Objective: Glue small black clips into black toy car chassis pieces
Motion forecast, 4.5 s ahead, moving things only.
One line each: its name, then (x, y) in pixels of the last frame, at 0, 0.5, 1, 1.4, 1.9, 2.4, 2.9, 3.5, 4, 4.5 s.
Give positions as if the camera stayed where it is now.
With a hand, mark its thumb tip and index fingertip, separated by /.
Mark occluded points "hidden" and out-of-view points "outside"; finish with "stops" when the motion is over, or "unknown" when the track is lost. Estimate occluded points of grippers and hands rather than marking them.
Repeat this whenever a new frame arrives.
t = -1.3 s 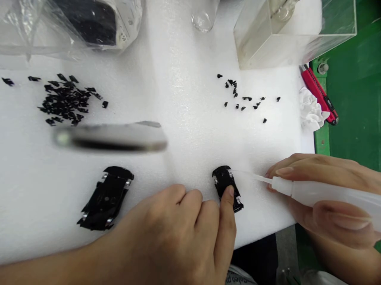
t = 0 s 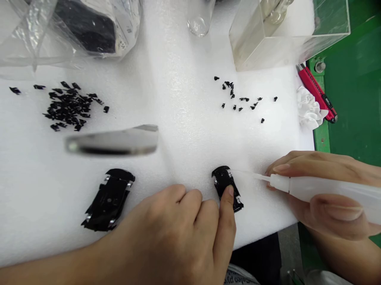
white glue bottle with long nozzle: (355, 109) (367, 61) (320, 70) stops
metal tweezers: (119, 141) (119, 141) (119, 141) hidden (352, 148) (339, 157) (345, 220) (313, 209) (312, 196) (312, 202)
small black clip: (263, 120) (263, 120) (263, 120) (263, 120) (263, 120) (262, 117) (243, 162) (228, 170) hidden hidden
left hand: (218, 217)/(232, 195) (203, 206)/(231, 191) (218, 210)/(227, 191) (214, 208)/(227, 190) (206, 208)/(231, 191) (244, 221)/(255, 193) (218, 217)/(234, 198) (222, 224)/(230, 203) (221, 219)/(233, 199) (220, 218)/(231, 200)

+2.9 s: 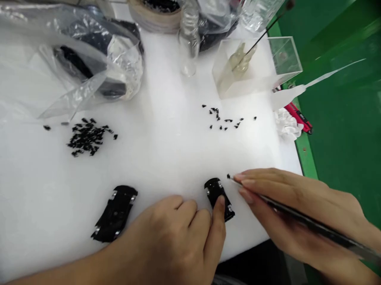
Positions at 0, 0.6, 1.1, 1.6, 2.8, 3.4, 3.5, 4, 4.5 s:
metal tweezers: (307, 222) (281, 215) (280, 204) (280, 209) stops
small black clip: (229, 176) (217, 184) hidden hidden hidden hidden hidden hidden hidden
left hand: (211, 228)/(224, 208) (214, 235)/(221, 213) (214, 230)/(224, 210) (213, 229)/(222, 211) (211, 227)/(222, 211) (213, 227)/(220, 214) (213, 226)/(220, 214) (212, 228)/(219, 216) (211, 227)/(220, 213)
right hand: (242, 187)/(238, 182) (229, 191)/(228, 189) (230, 186)/(223, 183) (231, 191)/(222, 187) (231, 188)/(224, 185) (234, 187)/(226, 188) (234, 189)/(225, 189) (233, 189)/(225, 186) (232, 189)/(226, 185)

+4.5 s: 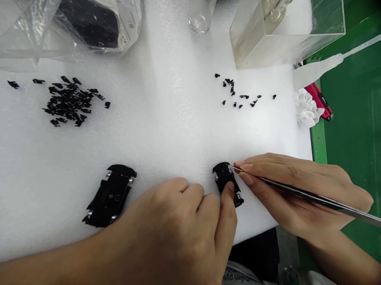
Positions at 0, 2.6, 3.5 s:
metal tweezers: (310, 196) (285, 210) (296, 197)
left hand: (218, 212)/(229, 198) (230, 213)/(226, 207) (224, 208)/(226, 200)
right hand: (245, 173)/(244, 166) (242, 179)/(237, 169) (249, 176)/(253, 164)

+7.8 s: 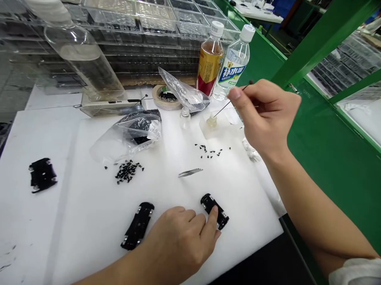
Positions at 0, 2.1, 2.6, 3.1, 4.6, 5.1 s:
thin needle applicator with dark end: (231, 100) (215, 111) stops
black toy car chassis: (138, 226) (138, 226) (142, 221) (195, 210) (213, 212) (213, 212)
left hand: (215, 228)/(219, 211) outside (147, 229)/(122, 242) (186, 210)/(173, 235) (207, 240)/(216, 209) (207, 239)/(215, 209)

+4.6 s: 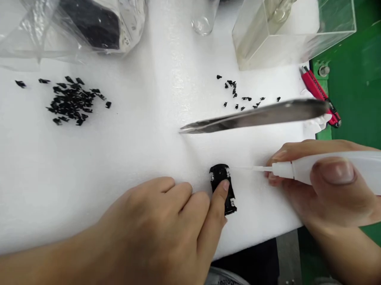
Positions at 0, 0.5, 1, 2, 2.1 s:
white glue bottle with long nozzle: hidden hidden (313, 216) outside (361, 60)
left hand: (207, 215)/(229, 188) (208, 216)/(228, 188) (214, 221)/(227, 193) (211, 211)/(229, 188) (217, 209)/(229, 187)

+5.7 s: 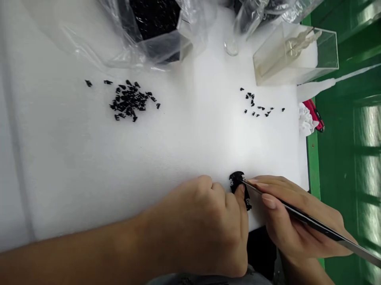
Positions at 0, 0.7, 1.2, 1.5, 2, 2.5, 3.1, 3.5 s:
metal tweezers: (313, 224) (301, 234) (291, 238) (291, 238) (300, 218) (300, 223) (301, 233) (299, 233)
left hand: (239, 212)/(238, 199) (234, 215)/(228, 219) (231, 216)/(226, 227) (232, 217)/(225, 228) (234, 215)/(227, 215) (236, 215)/(228, 217) (234, 215)/(228, 217) (234, 212)/(230, 211)
right hand: (256, 194)/(257, 185) (245, 198)/(248, 192) (243, 202)/(246, 195) (244, 201)/(247, 194) (246, 192)/(255, 182) (246, 196)/(254, 187) stops

